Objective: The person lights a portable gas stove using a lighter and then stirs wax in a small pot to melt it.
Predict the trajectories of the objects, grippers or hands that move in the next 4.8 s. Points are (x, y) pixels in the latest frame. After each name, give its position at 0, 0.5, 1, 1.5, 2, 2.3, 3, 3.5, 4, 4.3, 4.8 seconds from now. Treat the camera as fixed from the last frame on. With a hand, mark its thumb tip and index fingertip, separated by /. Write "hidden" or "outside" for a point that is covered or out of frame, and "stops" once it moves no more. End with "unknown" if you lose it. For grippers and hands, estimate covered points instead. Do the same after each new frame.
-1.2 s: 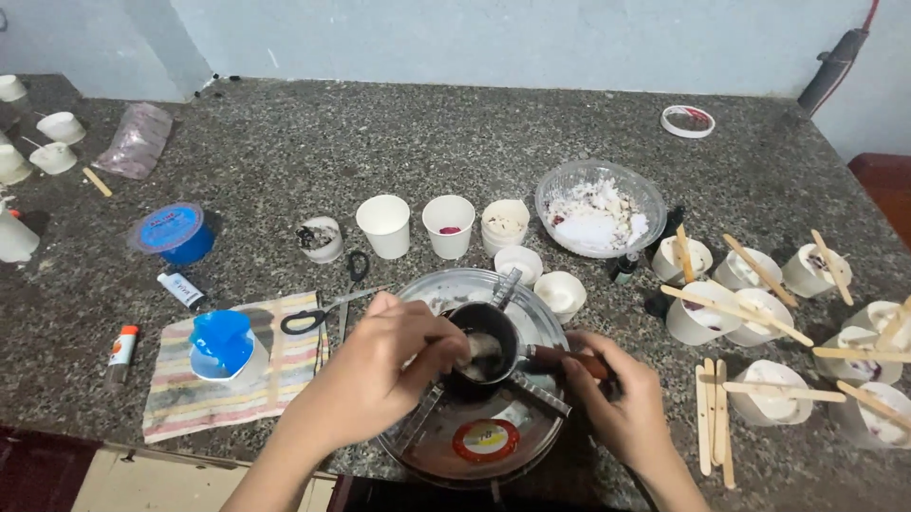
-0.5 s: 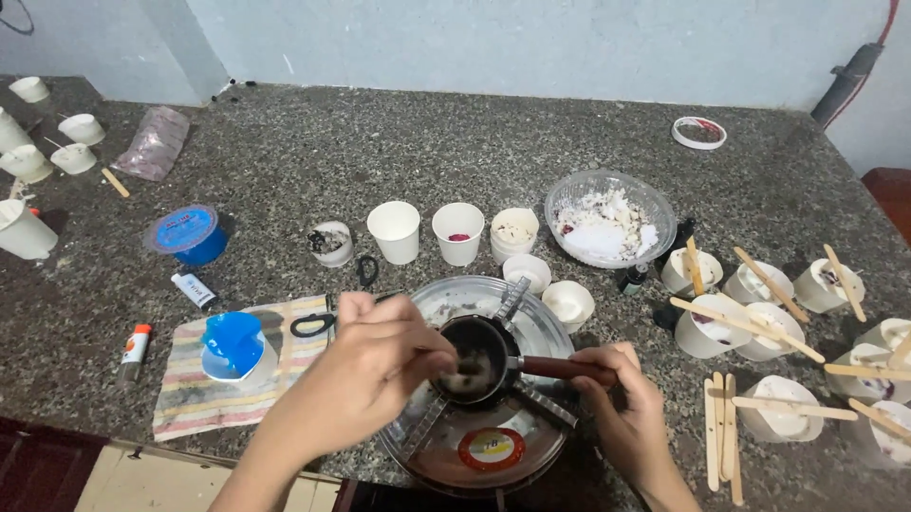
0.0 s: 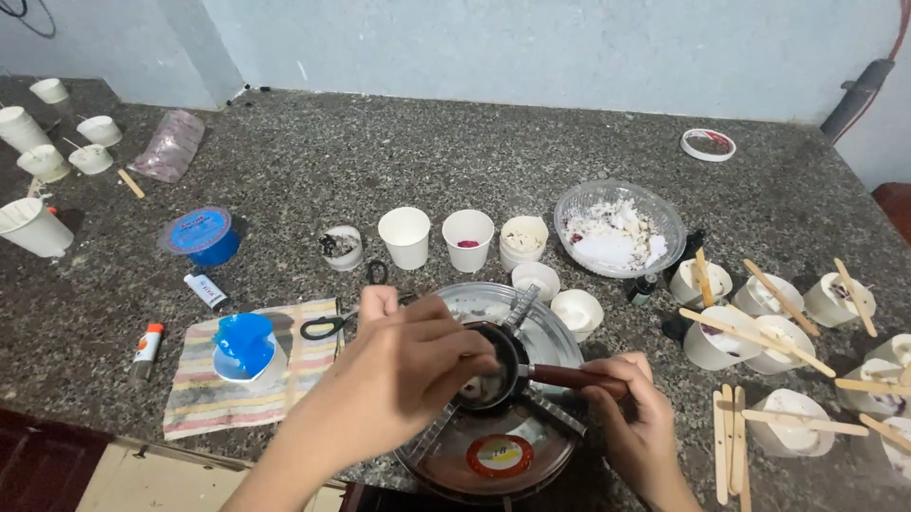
small metal stirring spoon: (459, 365) (460, 362) (461, 359) (470, 373) (468, 366) (471, 372) (464, 364) (446, 350) (438, 348) (455, 366) (424, 351)
left hand: (494, 370)/(480, 370) (485, 377)/(465, 390) (469, 345)/(473, 354) (455, 375)/(458, 382) (459, 387)/(466, 407) (473, 395)/(465, 401) (471, 389)/(455, 393) (450, 345)/(457, 360) (439, 334)/(453, 347) (457, 396)/(456, 397) (415, 337)/(440, 363)

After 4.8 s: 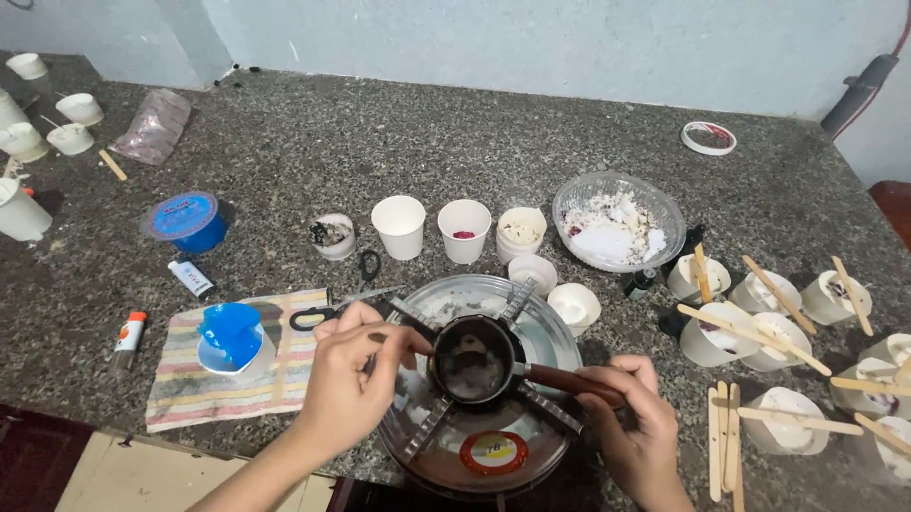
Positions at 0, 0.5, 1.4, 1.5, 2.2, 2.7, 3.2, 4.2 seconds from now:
small metal stirring spoon: (416, 348) (411, 323) (457, 363) (458, 364) (447, 350) (479, 364) (465, 363) (456, 355)
left hand: (407, 334)/(432, 360) (409, 301)/(427, 339) (459, 388)/(450, 389) (454, 389)/(453, 388) (436, 334)/(453, 336) (497, 393)/(478, 395) (464, 375)/(453, 384) (455, 364)/(452, 374)

